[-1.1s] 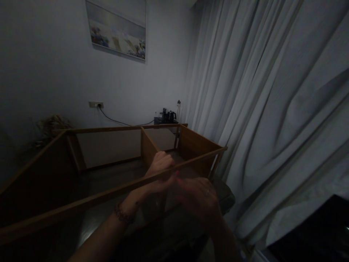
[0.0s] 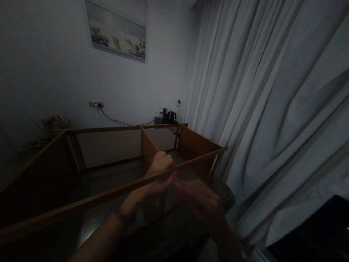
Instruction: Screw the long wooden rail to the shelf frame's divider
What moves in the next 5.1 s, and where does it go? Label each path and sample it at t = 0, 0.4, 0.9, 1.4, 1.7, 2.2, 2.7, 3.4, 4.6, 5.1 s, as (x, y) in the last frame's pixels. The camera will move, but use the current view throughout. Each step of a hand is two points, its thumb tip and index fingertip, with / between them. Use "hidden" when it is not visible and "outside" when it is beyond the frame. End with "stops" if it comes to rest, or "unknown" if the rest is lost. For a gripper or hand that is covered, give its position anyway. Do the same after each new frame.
right hand: (183, 196)/(175, 185) (191, 173)/(187, 164) (185, 182)/(188, 190) (186, 186)/(185, 181) (182, 191)/(184, 190) (183, 178)/(179, 194) (184, 182)/(188, 194) (179, 194)/(182, 181) (181, 179)/(178, 201) (188, 180)/(180, 190)

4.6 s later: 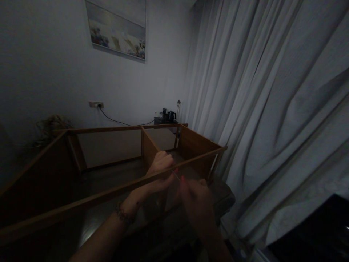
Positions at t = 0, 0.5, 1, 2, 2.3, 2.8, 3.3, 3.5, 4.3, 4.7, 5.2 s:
right hand: (182, 179)/(179, 200) (188, 180)/(181, 190) (174, 190)/(181, 183) (182, 184)/(177, 191) (179, 183)/(174, 199) (179, 182)/(179, 206) (183, 184)/(183, 195) (181, 185)/(181, 187) unknown

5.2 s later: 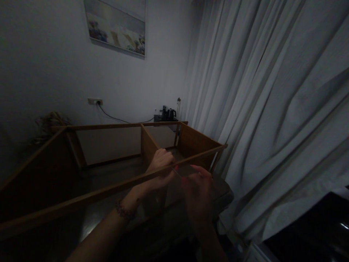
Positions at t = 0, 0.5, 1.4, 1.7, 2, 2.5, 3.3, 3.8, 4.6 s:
right hand: (185, 178)/(188, 170) (185, 176)/(177, 190) (180, 185)/(178, 178) (190, 178)/(176, 180) (191, 173)/(177, 186) (178, 184)/(169, 177) (180, 184)/(179, 177) (183, 181)/(180, 181) (188, 173)/(177, 185)

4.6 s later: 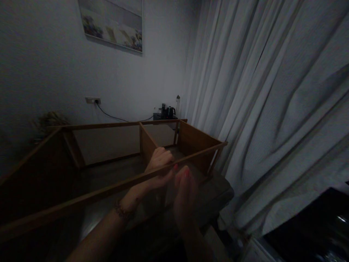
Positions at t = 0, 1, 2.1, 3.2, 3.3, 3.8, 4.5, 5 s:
right hand: (188, 172)/(177, 184) (181, 183)/(178, 188) (184, 176)/(186, 187) (185, 184)/(176, 177) (185, 183)/(178, 176) (186, 177)/(185, 193) (186, 179)/(185, 182) (187, 181)/(179, 176)

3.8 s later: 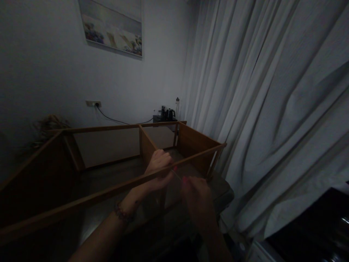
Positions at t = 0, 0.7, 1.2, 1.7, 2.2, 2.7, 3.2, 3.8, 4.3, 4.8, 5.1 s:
right hand: (185, 179)/(184, 195) (185, 181)/(184, 183) (186, 182)/(177, 177) (182, 184)/(175, 180) (183, 186)/(177, 188) (185, 178)/(183, 197) (184, 185)/(175, 176) (186, 184)/(181, 176) (182, 187)/(174, 179) (189, 177)/(185, 177) (188, 179)/(186, 176)

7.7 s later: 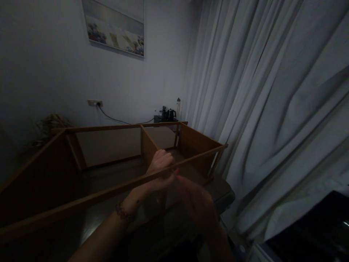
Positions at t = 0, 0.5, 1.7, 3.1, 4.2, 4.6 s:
right hand: (182, 191)/(176, 179) (180, 193)/(173, 181) (181, 187)/(174, 174) (187, 183)/(186, 174) (189, 170)/(186, 166) (186, 177)/(180, 170)

